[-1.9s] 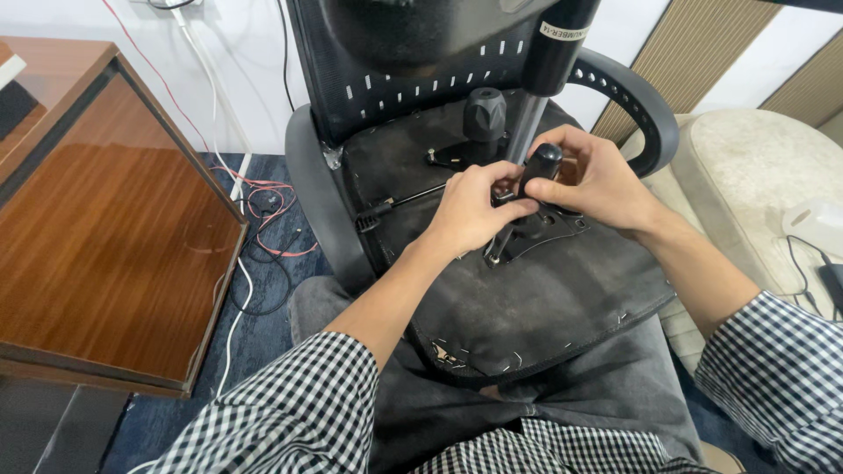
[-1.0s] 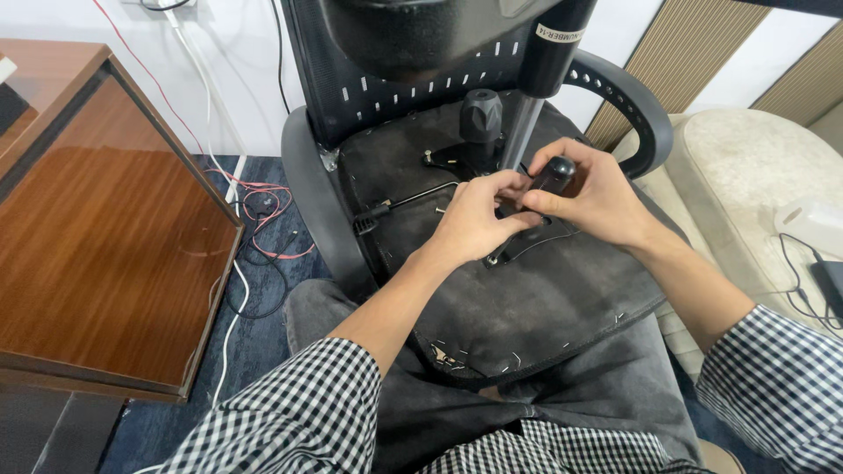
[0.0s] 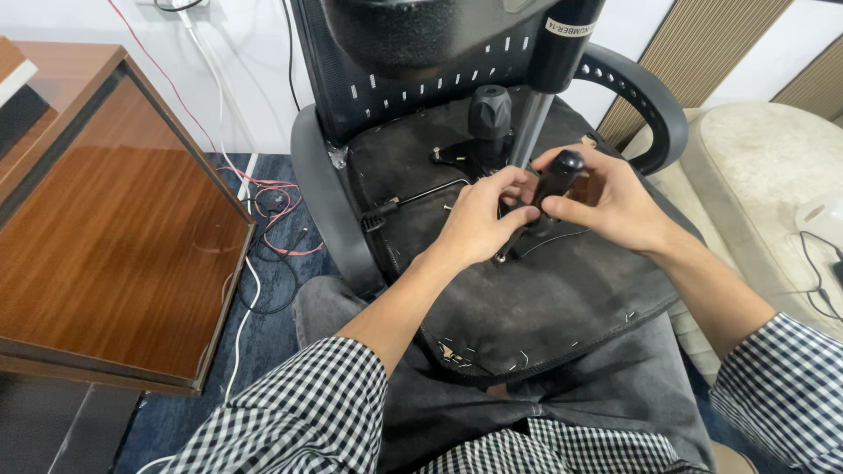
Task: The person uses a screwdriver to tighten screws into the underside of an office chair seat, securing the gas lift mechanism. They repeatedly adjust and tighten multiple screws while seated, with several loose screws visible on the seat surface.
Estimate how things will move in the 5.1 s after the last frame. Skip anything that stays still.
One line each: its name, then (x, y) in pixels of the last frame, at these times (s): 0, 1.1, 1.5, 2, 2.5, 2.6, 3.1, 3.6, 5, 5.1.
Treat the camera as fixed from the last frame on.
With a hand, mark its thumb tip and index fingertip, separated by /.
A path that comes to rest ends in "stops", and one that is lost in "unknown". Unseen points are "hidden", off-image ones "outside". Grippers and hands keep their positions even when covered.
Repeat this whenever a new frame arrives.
right hand: (547, 204)/(540, 172) (537, 193)/(532, 153) (532, 198)/(523, 155) (541, 198)/(533, 160) (534, 193)/(530, 165) (531, 199)/(529, 172) (528, 202)/(530, 192) (530, 198)/(544, 178) (538, 193)/(536, 165) (533, 192)/(540, 165)

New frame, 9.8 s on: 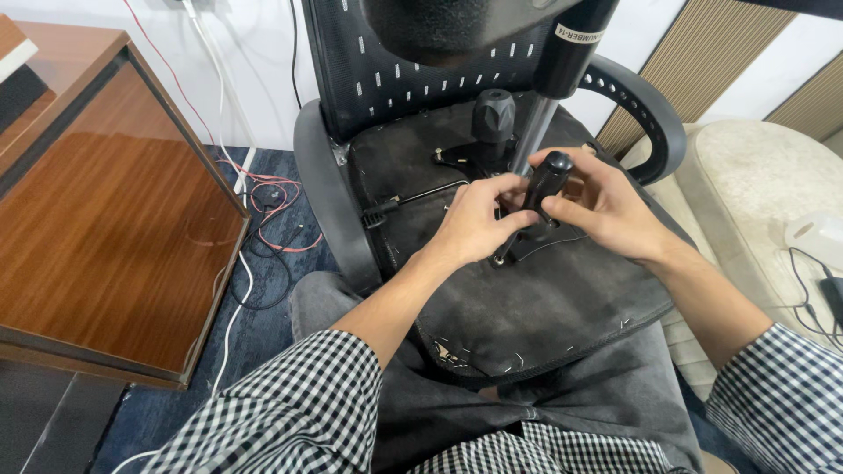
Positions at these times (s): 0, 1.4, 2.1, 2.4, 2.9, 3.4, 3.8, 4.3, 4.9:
right hand: (546, 204)/(536, 164) (538, 199)/(538, 164) (537, 206)/(535, 173) (538, 213)/(530, 183) (532, 209)/(538, 178) (536, 206)/(542, 180) (535, 204)/(541, 178) (541, 200)/(530, 166) (539, 201)/(534, 166)

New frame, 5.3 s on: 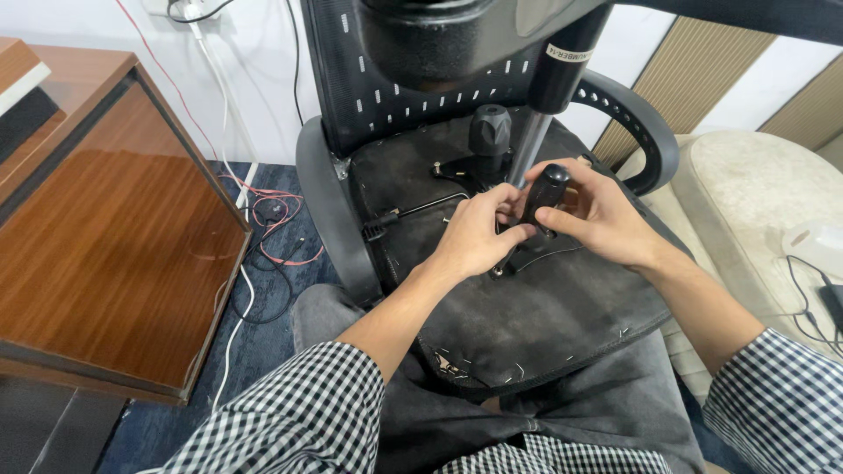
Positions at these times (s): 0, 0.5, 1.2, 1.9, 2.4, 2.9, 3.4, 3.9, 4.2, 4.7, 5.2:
black-handled screwdriver: (531, 215) (539, 212) (530, 210) (532, 215) (530, 215) (532, 213) (536, 211) (541, 214) (554, 204) (621, 274) (596, 300)
brass-colored screw: (499, 273) (499, 269) (499, 269) (499, 269) (499, 271) (496, 271) (501, 271) (501, 270) (432, 249) stops
left hand: (535, 232)/(524, 207) (537, 238)/(523, 213) (528, 224)/(525, 208) (543, 241)/(532, 204) (543, 230)/(533, 209) (533, 225)/(531, 199) (534, 224)/(519, 196) (535, 215)/(528, 191) (492, 207)/(495, 196) (475, 265)/(469, 257) (470, 267)/(468, 262)
right hand: (538, 214)/(529, 180) (535, 217)/(538, 190) (546, 216)/(540, 182) (535, 219)/(531, 181) (539, 216)/(539, 159) (543, 212)/(537, 170) (548, 210)/(539, 173) (546, 212)/(538, 184) (559, 193)/(556, 178) (564, 252)/(567, 252) (549, 304)/(539, 282)

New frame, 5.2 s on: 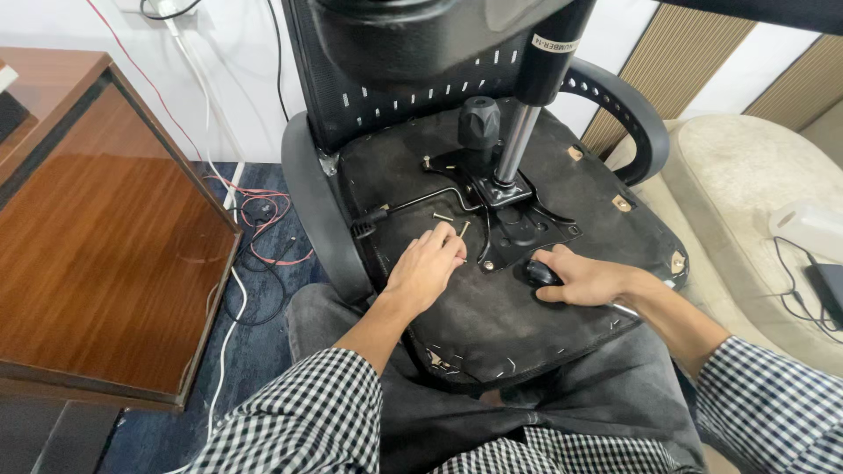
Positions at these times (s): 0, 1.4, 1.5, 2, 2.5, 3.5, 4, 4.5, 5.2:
black-handled screwdriver: (586, 291) (575, 284) (579, 283) (572, 296) (573, 303) (589, 249) (549, 254) (578, 212) (572, 216)
black office chair: (497, 195) (479, 198) stops
brass-colored screw: hidden (541, 238) (545, 236) (531, 252) (535, 260) (522, 263) stops
left hand: (462, 262)/(459, 258) (504, 261)/(500, 237) (490, 261)/(489, 238) (488, 269)/(507, 248) (506, 289)/(511, 251) (505, 287)/(510, 256) (502, 281)/(507, 253) (499, 273)/(519, 263) (498, 275)/(517, 262)
right hand: (540, 297)/(531, 274) (549, 236)/(552, 245) (551, 233)/(557, 241) (539, 249)/(540, 252) (546, 250)/(538, 256) (546, 258)/(548, 250) (522, 272)/(523, 249) (585, 177)/(606, 161) (590, 192)/(607, 174)

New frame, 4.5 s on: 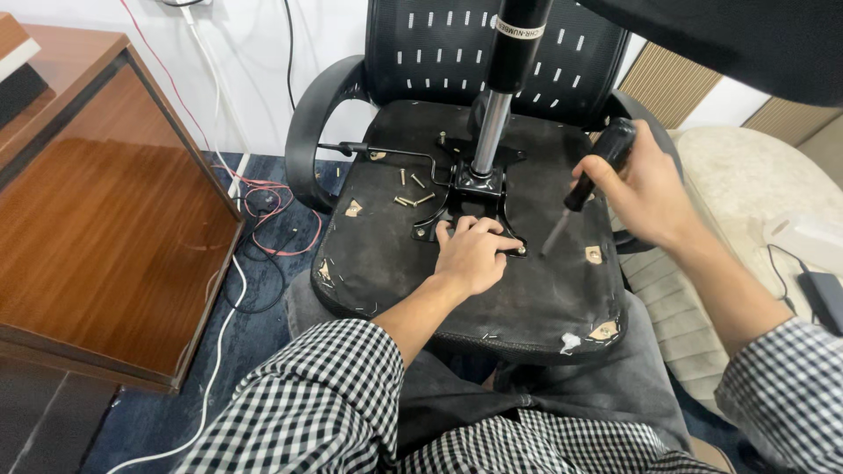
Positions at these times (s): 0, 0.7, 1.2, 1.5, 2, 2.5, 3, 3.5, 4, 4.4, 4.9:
black-handled screwdriver: (580, 195) (574, 199) (562, 195) (544, 186) (549, 190) (552, 196) stops
left hand: (499, 258)/(518, 249) (499, 261)/(516, 248) (537, 231)/(540, 202) (559, 210)/(540, 195) (550, 221)/(538, 201) (550, 224)/(543, 198) (548, 217)/(546, 189) (550, 214)/(542, 190) (557, 222)/(547, 197) (554, 220)/(543, 193) (549, 219)/(543, 194)
right hand: (587, 160)/(607, 147) (591, 176)/(607, 159) (571, 175)/(578, 146) (539, 169)/(562, 140) (540, 185)/(557, 153) (539, 194)/(562, 160) (549, 196)/(551, 164) (556, 194)/(552, 159) (552, 203)/(555, 168) (554, 198)/(551, 165) (551, 205)/(545, 172)

